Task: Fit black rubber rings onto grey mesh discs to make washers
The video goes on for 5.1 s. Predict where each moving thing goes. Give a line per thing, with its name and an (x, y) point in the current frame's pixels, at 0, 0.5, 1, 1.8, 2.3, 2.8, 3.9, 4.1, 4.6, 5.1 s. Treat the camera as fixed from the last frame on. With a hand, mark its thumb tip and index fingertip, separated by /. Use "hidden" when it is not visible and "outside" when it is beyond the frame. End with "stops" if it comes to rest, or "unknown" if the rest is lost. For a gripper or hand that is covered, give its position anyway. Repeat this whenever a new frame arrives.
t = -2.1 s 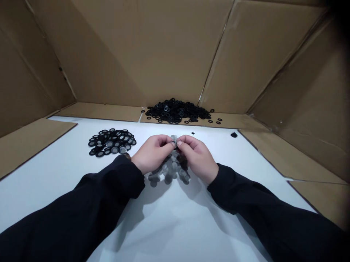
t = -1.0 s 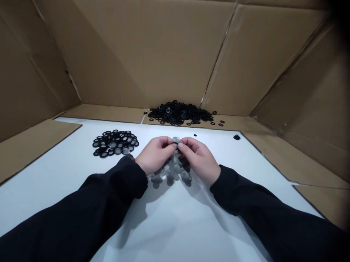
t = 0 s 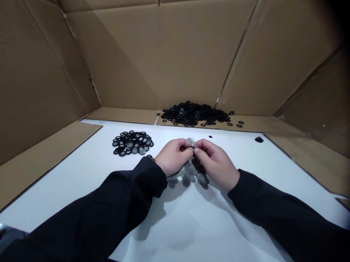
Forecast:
left hand: (194, 150)/(192, 154) (196, 147)/(194, 151) (198, 150)/(195, 154) (196, 146)/(194, 150) (196, 147)/(193, 150) (196, 148)/(194, 150) (197, 150)/(194, 152) (198, 150)/(194, 153) (200, 151)/(196, 155) (202, 152)/(198, 157)
right hand: (194, 148)/(195, 153) (197, 146)/(197, 152) (196, 146)/(196, 149) (195, 143)/(195, 149) (195, 145)/(195, 148) (196, 148)/(196, 151) (198, 150)/(198, 153) (198, 150)/(197, 151) (197, 155)/(195, 147) (197, 156)/(196, 148)

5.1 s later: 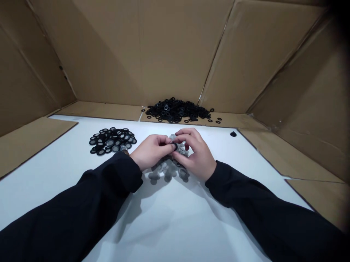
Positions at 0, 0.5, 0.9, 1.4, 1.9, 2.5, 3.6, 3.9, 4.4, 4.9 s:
black rubber ring: hidden hidden hidden hidden hidden hidden (186, 136) (179, 140) (168, 141) (167, 143)
left hand: (179, 146)/(175, 151) (175, 147)/(169, 152) (173, 147)/(172, 152) (175, 147)/(172, 153) (176, 149)/(170, 154) (143, 131)/(144, 132) (157, 141)/(157, 142) (169, 141)/(169, 142) (169, 141)/(165, 145) (168, 142)/(166, 146)
right hand: (175, 151)/(174, 142) (171, 153)/(172, 142) (174, 152)/(168, 141) (174, 153)/(170, 142) (171, 154)/(169, 144) (178, 126)/(177, 119) (189, 136)/(185, 134) (179, 141)/(181, 137) (176, 151)/(176, 149) (176, 148)/(174, 146)

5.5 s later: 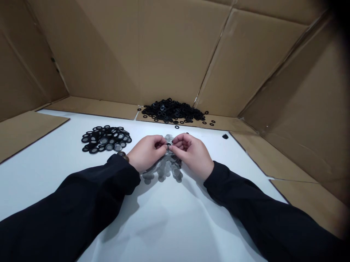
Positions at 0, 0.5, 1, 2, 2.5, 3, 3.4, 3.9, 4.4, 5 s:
left hand: (168, 146)/(168, 151) (168, 149)/(168, 152) (169, 144)/(167, 149) (173, 140)/(170, 145) (172, 147)/(170, 151) (173, 141)/(170, 145) (174, 148)/(171, 152) stops

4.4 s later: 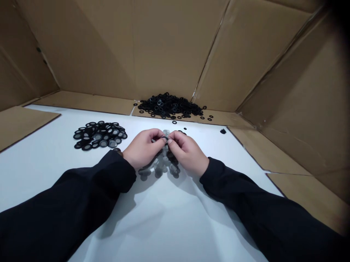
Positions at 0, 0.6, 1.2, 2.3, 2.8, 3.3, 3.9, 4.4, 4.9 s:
right hand: (169, 141)/(170, 146) (170, 140)/(170, 144) (167, 143)/(168, 141) (169, 146)/(168, 137) (171, 148)/(163, 138) (171, 148)/(163, 139) (167, 150)/(158, 138) stops

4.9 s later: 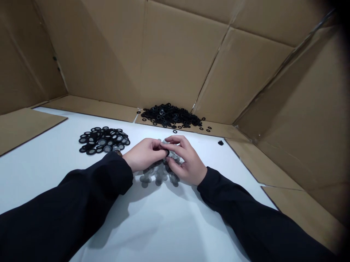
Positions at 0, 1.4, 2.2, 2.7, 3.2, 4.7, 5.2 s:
black rubber ring: hidden hidden (174, 129) (166, 143) (164, 146) (166, 148) (167, 146)
left hand: (169, 154)/(168, 157) (168, 154)/(165, 156) (120, 130)/(121, 135) (162, 150)/(163, 140) (164, 146)/(167, 147) (169, 151)/(167, 153) (170, 146)/(167, 151)
right hand: (170, 159)/(162, 146) (166, 157)/(167, 150) (174, 129)/(173, 129) (167, 144)/(167, 146) (170, 155)/(170, 152) (167, 150)/(169, 152) (168, 149)/(170, 152)

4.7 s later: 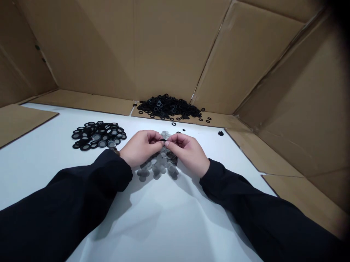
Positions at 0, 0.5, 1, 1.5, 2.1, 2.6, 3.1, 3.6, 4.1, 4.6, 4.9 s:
right hand: (164, 143)/(167, 145) (165, 142)/(168, 145) (167, 138)/(167, 142) (168, 139)/(167, 144) (167, 142)/(168, 147) (169, 138)/(168, 141) (168, 142)/(170, 146) (169, 142)/(169, 144) (169, 142)/(168, 145) (170, 141)/(171, 145) (169, 144)/(169, 146)

